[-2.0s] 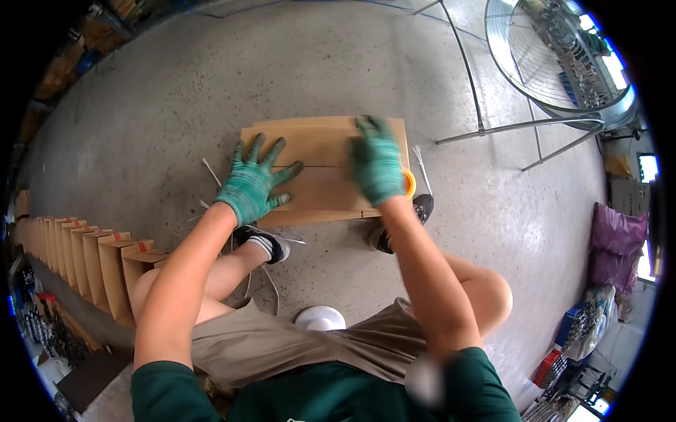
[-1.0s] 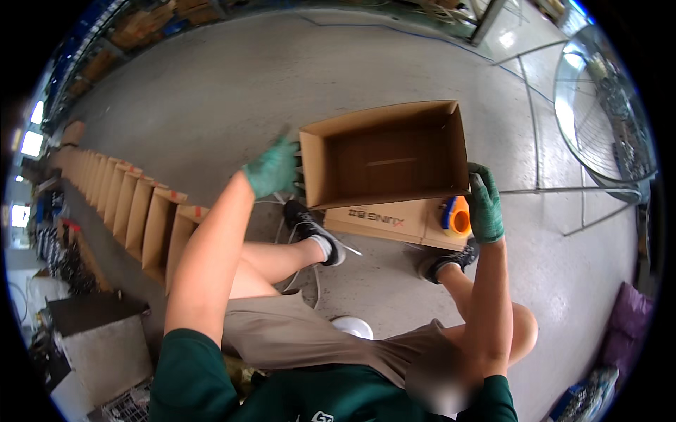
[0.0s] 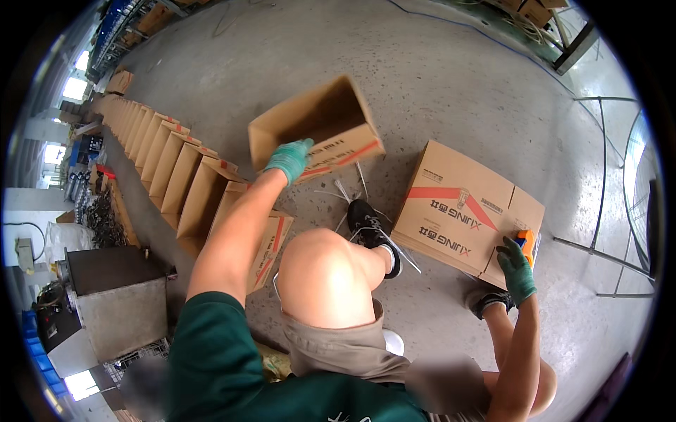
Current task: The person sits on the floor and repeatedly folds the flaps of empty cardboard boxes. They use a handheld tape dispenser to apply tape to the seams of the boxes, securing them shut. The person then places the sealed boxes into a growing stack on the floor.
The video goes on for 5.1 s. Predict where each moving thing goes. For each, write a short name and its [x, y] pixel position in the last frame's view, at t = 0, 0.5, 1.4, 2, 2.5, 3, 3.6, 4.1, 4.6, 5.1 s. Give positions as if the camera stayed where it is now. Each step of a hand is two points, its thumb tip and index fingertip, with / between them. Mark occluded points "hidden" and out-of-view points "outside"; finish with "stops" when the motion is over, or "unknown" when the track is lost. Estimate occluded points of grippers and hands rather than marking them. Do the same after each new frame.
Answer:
brown cardboard box with red print: [316, 131] [278, 143] [284, 121] stops
brown cardboard box with red print: [467, 212] [467, 212] [467, 212] [463, 211] [461, 209] [451, 163] [478, 199] [483, 210] [494, 225] [488, 217]
orange and blue tape dispenser: [524, 245] [524, 245] [519, 250] [517, 247] [518, 247] [526, 262] [553, 282] stops
left hand: [306, 158]/[308, 144] [257, 177]/[257, 171] [385, 175]/[388, 163] [408, 187]/[404, 186] [399, 181]/[392, 170] [360, 141]/[360, 125] [378, 128]/[365, 111] [397, 127]/[391, 129] [437, 209]/[445, 187] [448, 195]/[448, 145]
right hand: [498, 258]/[502, 238] [481, 267]/[480, 254] [504, 269]/[507, 251] [504, 266]/[503, 251] [503, 265]/[502, 251] [514, 252]/[523, 249] [531, 238]/[547, 207] [541, 254]/[542, 245] [524, 250]/[521, 238] [551, 223]/[550, 218]

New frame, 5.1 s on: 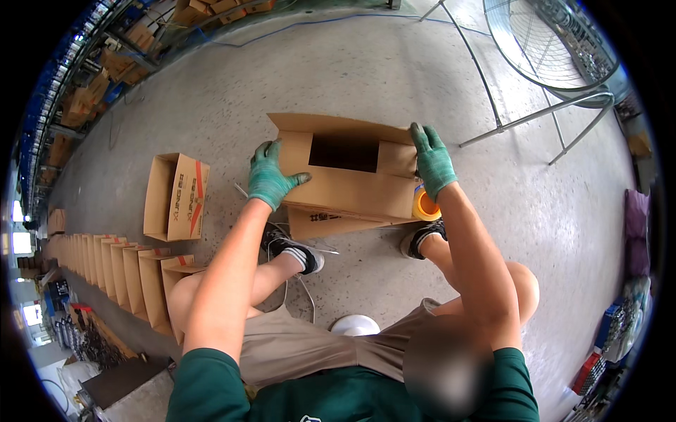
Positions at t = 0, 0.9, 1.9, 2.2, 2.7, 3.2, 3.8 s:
brown cardboard box with red print: [346, 172] [339, 177] [336, 176] [326, 179] [326, 179] [326, 179] [336, 175]
orange and blue tape dispenser: [426, 202] [426, 202] [361, 166] [373, 167] [367, 168] [355, 168] [379, 166]
left hand: [305, 177]/[279, 140] [278, 169]/[268, 148] [280, 166]/[271, 146] [317, 169]/[325, 177] [332, 164]/[337, 173] [260, 172]/[267, 173] [316, 204]/[313, 156]
right hand: [409, 135]/[415, 132] [420, 182]/[424, 169] [384, 156]/[386, 153] [398, 160]/[408, 164] [394, 166]/[406, 166] [376, 169]/[385, 167] [399, 169]/[412, 166]

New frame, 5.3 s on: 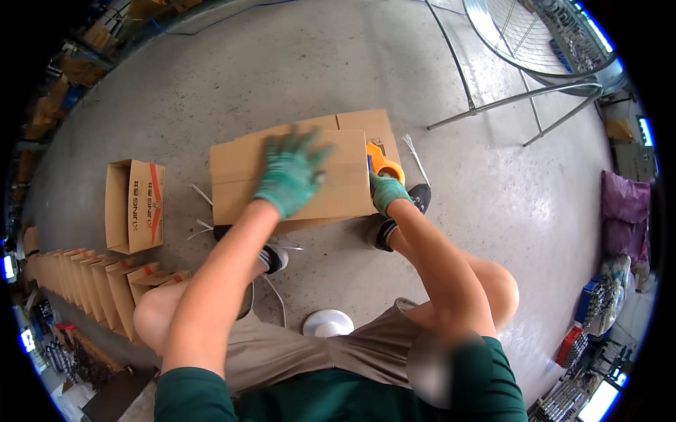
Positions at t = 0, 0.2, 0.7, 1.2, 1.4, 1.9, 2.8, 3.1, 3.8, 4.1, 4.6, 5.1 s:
brown cardboard box with red print: [290, 177] [287, 178] [222, 151] [166, 181] [154, 207] [146, 206] [126, 212] stops
brown cardboard box with red print: [354, 124] [354, 124] [354, 124] [354, 124] [354, 124] [354, 124] [354, 124] [354, 124] [302, 170] [288, 162] [248, 158] [259, 176]
orange and blue tape dispenser: [383, 167] [366, 172] [366, 172] [366, 172] [366, 172] [366, 172] [366, 172] [366, 172] [377, 168] [376, 163] [373, 195] [373, 195]
left hand: [319, 174]/[324, 143] [243, 173]/[207, 149] [126, 173]/[166, 166] [144, 232]/[154, 230] [155, 250]/[151, 252] [171, 242]/[173, 235] [148, 258]/[140, 247] [145, 249]/[139, 242] [246, 190]/[238, 182] [229, 178]/[224, 169] [193, 193]/[183, 177] [170, 165]/[172, 169]
right hand: [375, 182]/[369, 171] [367, 158]/[365, 157] [367, 165]/[360, 131] [247, 153]/[245, 131] [276, 181]/[267, 158] [383, 187]/[375, 173] [372, 215]/[365, 202] [376, 200]/[372, 183] [378, 196]/[368, 185] [373, 188]/[369, 179] [360, 132]/[356, 96] [358, 148]/[334, 118]

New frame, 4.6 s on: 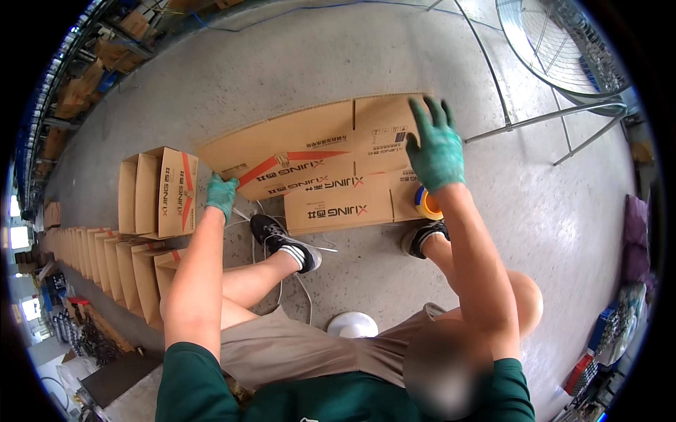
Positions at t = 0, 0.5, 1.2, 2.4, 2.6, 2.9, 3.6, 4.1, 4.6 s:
brown cardboard box with red print: [317, 148] [321, 165] [342, 166] [339, 170] [338, 172] [345, 171] [342, 171] [339, 170] [331, 175]
orange and blue tape dispenser: [428, 202] [428, 202] [428, 202] [428, 202] [428, 202] [428, 202] [421, 129] [370, 165] [363, 166]
left hand: [237, 181]/[228, 163] [220, 149]/[221, 153] [271, 177]/[269, 166] [270, 164]/[261, 146] [272, 166]/[263, 147] [273, 167]/[266, 144] [272, 167]/[264, 146] [283, 156]/[274, 137] [338, 156]/[351, 166]
right hand: [413, 140]/[412, 105] [411, 155]/[392, 123] [387, 175]/[378, 162] [399, 168]/[397, 142] [401, 170]/[400, 143] [425, 169]/[426, 157] [454, 123]/[441, 112] [395, 158]/[408, 160] [395, 160]/[410, 162]

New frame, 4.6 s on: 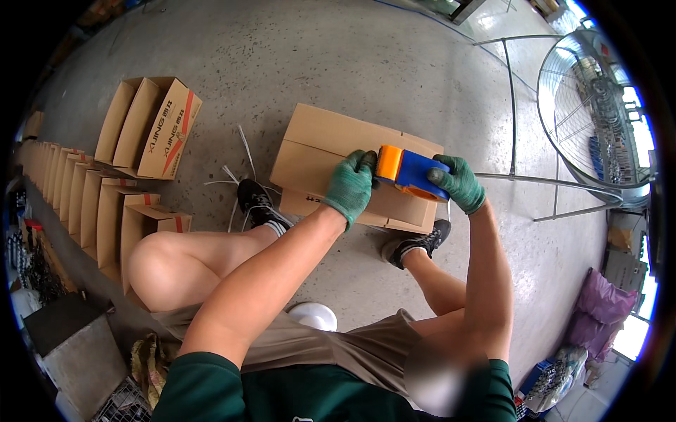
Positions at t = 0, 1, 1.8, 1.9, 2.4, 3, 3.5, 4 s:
brown cardboard box with red print: [356, 166] [364, 168] [366, 168] [364, 167] [372, 167] [371, 169] [364, 143] [223, 126]
orange and blue tape dispenser: [414, 173] [398, 165] [471, 203] [465, 201] [447, 206] [439, 211] [419, 226] [419, 226]
left hand: [372, 151]/[376, 164] [329, 167]/[327, 114] [321, 180]/[337, 150] [320, 179]/[336, 150] [331, 181]/[350, 152] [327, 158]/[331, 121] [239, 75]/[273, 108] [168, 173]/[173, 169]
right hand: [426, 175]/[433, 181] [405, 172]/[416, 174] [459, 212]/[462, 195] [448, 213]/[447, 190] [412, 198]/[421, 187] [429, 163]/[445, 149] [472, 159]/[455, 147] [366, 152]/[365, 124]

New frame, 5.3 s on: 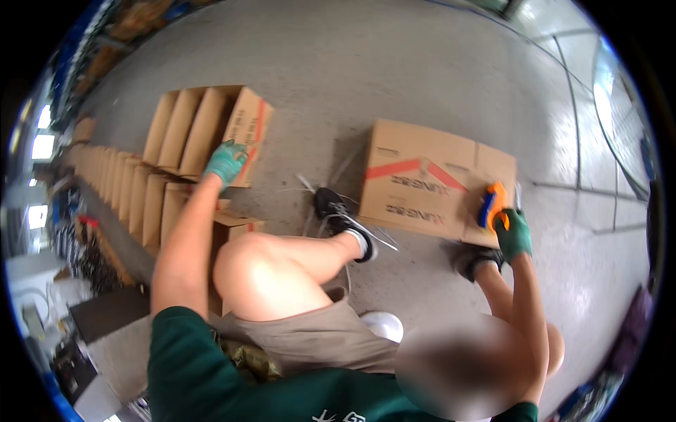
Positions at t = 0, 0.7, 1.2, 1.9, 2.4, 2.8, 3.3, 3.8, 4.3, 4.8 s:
brown cardboard box with red print: [437, 181] [453, 186] [447, 149] [464, 196] [471, 199] [484, 205] [492, 197] [477, 185] [463, 190] [469, 188]
orange and blue tape dispenser: [492, 208] [508, 211] [521, 230] [580, 277] [580, 277] [580, 277] [580, 277] [580, 277] [580, 277] [527, 225]
left hand: [246, 155]/[246, 146] [376, 169]/[369, 160] [327, 130]/[325, 104] [328, 113]/[325, 112] [342, 125]/[326, 133] [338, 112]/[324, 123] [395, 180]/[392, 152] [406, 164]/[394, 123] [383, 146]/[376, 118] [384, 145]/[380, 115]
right hand: [500, 221]/[503, 213] [481, 231]/[481, 221] [488, 223]/[494, 218] [505, 205]/[505, 177] [512, 201]/[508, 189] [519, 205]/[519, 203] [488, 206]/[486, 183] [529, 168]/[537, 165] [491, 196]/[500, 174] [489, 222]/[492, 214]

